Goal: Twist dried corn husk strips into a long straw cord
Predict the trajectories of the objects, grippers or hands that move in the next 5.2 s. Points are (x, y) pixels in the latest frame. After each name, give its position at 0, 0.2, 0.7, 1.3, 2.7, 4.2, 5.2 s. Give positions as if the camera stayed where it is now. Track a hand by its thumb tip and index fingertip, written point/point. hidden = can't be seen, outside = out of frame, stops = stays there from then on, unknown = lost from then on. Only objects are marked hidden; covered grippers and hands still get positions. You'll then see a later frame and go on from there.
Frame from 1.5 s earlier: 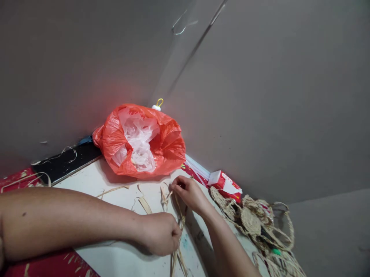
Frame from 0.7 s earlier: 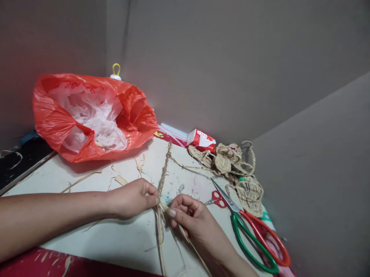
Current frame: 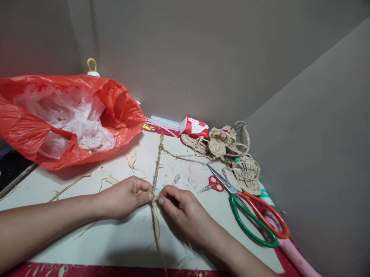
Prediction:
narrow corn husk strip: (186, 239) (178, 240) hidden hidden hidden hidden hidden
left hand: (159, 198)/(147, 205) (161, 198)/(147, 206) (161, 198)/(146, 205) (159, 198)/(149, 209) (159, 201)/(151, 211) (160, 189)/(159, 202) (156, 199)/(160, 212)
right hand: (161, 199)/(163, 208) (162, 198)/(167, 209) (159, 200)/(161, 213) (159, 198)/(166, 209) (141, 228)/(149, 223) (159, 190)/(159, 208) (156, 196)/(162, 215)

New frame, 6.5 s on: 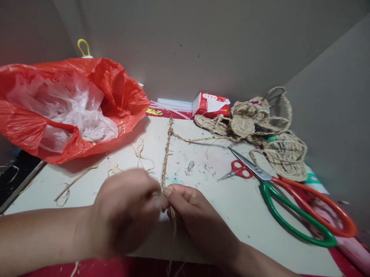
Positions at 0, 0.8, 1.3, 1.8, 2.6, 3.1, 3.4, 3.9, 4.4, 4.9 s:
left hand: (161, 200)/(155, 207) (167, 186)/(161, 203) (171, 186)/(160, 193) (164, 190)/(160, 197) (166, 193)/(152, 202) (163, 195)/(156, 208) (165, 194)/(161, 212) (168, 196)/(164, 212) (173, 192)/(159, 203) (174, 192)/(157, 200)
right hand: (162, 189)/(167, 208) (163, 188)/(166, 208) (162, 188)/(162, 209) (160, 188)/(172, 212) (158, 201)/(168, 216) (167, 194)/(175, 210) (163, 199)/(163, 216) (166, 212)/(168, 223) (181, 214)/(180, 237) (164, 194)/(174, 209)

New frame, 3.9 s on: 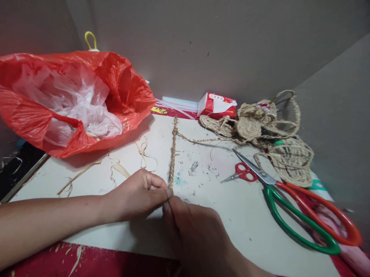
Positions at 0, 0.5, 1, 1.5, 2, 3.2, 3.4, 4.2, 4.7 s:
left hand: (173, 195)/(167, 210) (179, 191)/(163, 201) (180, 191)/(161, 198) (172, 197)/(164, 204) (170, 195)/(166, 211) (152, 213)/(159, 213) (157, 226)/(165, 212) (165, 191)/(168, 208) (173, 190)/(170, 209)
right hand: (169, 211)/(170, 222) (187, 214)/(184, 237) (169, 193)/(178, 208) (167, 196)/(173, 210) (173, 200)/(175, 212) (165, 189)/(179, 213) (163, 192)/(164, 211) (168, 190)/(171, 209) (169, 195)/(175, 211)

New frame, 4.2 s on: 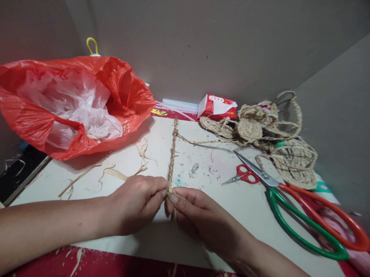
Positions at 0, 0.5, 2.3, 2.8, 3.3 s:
braided corn husk cord: (172, 155) (172, 156) (175, 155) (169, 160) (160, 163)
left hand: (165, 193)/(168, 210) (173, 192)/(170, 211) (179, 194)/(166, 206) (173, 195)/(166, 207) (164, 202)/(158, 209)
right hand: (168, 192)/(171, 211) (169, 197)/(175, 214) (190, 248)/(194, 274) unknown

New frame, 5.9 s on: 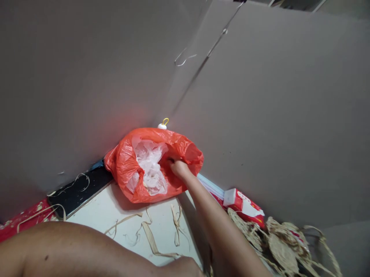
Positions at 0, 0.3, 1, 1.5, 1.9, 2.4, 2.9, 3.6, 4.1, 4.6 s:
braided corn husk cord: hidden hidden (217, 241) (216, 249) (227, 249) (228, 249) (227, 251) (230, 249) (231, 251) (236, 254)
wide corn husk strip: hidden (188, 175) (214, 272) outside outside outside outside outside outside outside
right hand: (165, 160)/(166, 156) (195, 179)/(192, 181) (232, 266)/(225, 259) (237, 260)/(234, 270) outside outside outside outside outside outside

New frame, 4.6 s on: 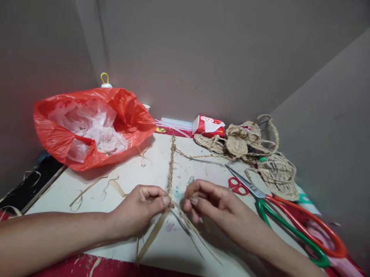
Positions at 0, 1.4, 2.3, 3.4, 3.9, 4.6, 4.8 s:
left hand: (175, 200)/(169, 211) (175, 204)/(172, 214) (173, 204)/(172, 216) (177, 204)/(171, 207) (173, 202)/(171, 202) (175, 200)/(170, 208) (175, 201)/(171, 205)
right hand: (187, 197)/(186, 202) (182, 216)/(192, 235) (180, 214)/(188, 231) (173, 211)/(174, 221) (177, 209)/(179, 221) (178, 208)/(185, 225) (177, 207)/(182, 225)

